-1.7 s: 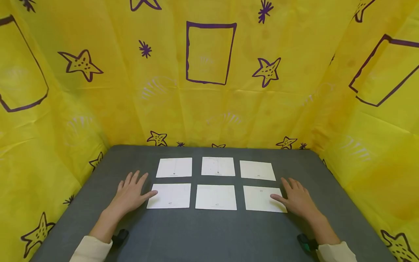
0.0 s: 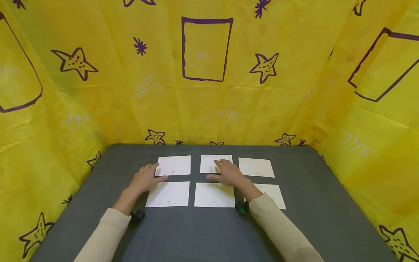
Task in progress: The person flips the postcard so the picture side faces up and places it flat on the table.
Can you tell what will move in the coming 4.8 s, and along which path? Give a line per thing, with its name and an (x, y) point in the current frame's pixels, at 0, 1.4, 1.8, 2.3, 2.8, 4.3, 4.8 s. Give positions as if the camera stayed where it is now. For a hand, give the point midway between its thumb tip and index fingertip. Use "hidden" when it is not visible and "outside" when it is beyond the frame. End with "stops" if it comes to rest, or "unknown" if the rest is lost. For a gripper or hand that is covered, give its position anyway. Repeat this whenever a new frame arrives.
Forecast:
left hand: (159, 172) (159, 172) (159, 170) (152, 173) (151, 172) (152, 162) (150, 159)
right hand: (208, 170) (181, 171) (179, 171) (186, 170) (187, 170) (188, 165) (189, 161)

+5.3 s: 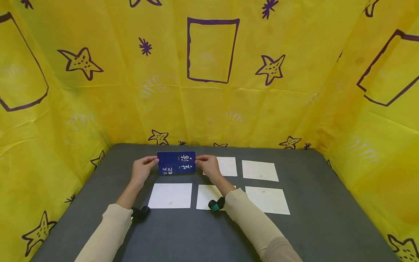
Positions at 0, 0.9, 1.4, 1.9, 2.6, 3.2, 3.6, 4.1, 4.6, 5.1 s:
left hand: (154, 159) (154, 160) (155, 160) (157, 162) (157, 165) (160, 162) (172, 160) (186, 162) (196, 166) (200, 168)
right hand: (192, 161) (192, 163) (193, 162) (193, 164) (192, 167) (193, 165) (202, 164) (218, 163) (229, 165) (231, 167)

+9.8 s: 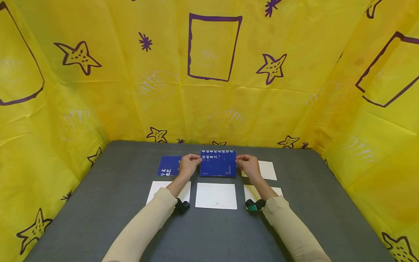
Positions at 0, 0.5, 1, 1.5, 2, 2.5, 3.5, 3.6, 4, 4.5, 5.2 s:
left hand: (198, 159) (199, 163) (198, 165) (199, 167) (199, 167) (203, 166) (228, 165) (232, 166) (238, 169) (244, 173) (244, 175)
right hand: (234, 160) (234, 163) (233, 166) (232, 168) (232, 168) (233, 167) (252, 162) (255, 162) (262, 167) (269, 171) (269, 172)

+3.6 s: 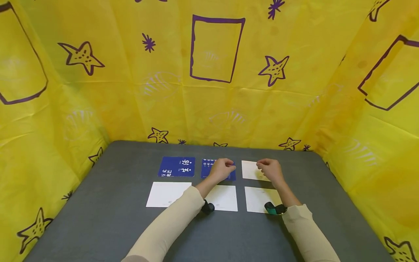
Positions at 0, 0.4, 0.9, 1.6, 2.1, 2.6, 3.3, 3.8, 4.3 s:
left hand: (233, 167) (239, 170) (245, 175) (245, 177) (241, 175) (238, 172) (239, 168) (240, 167) (241, 164)
right hand: (256, 164) (263, 168) (270, 173) (270, 174) (272, 175) (274, 177) (275, 173) (275, 171) (276, 168)

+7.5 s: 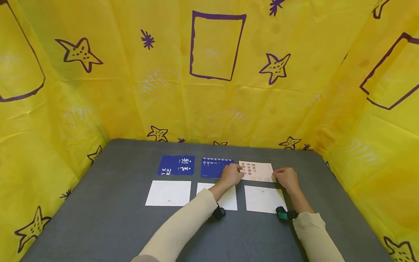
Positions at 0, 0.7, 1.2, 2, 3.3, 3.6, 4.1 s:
left hand: (241, 172) (216, 166) (191, 176) (164, 185) (152, 192) (149, 191) (146, 191)
right hand: (273, 176) (254, 173) (232, 176) (201, 189) (185, 196) (186, 195) (191, 194)

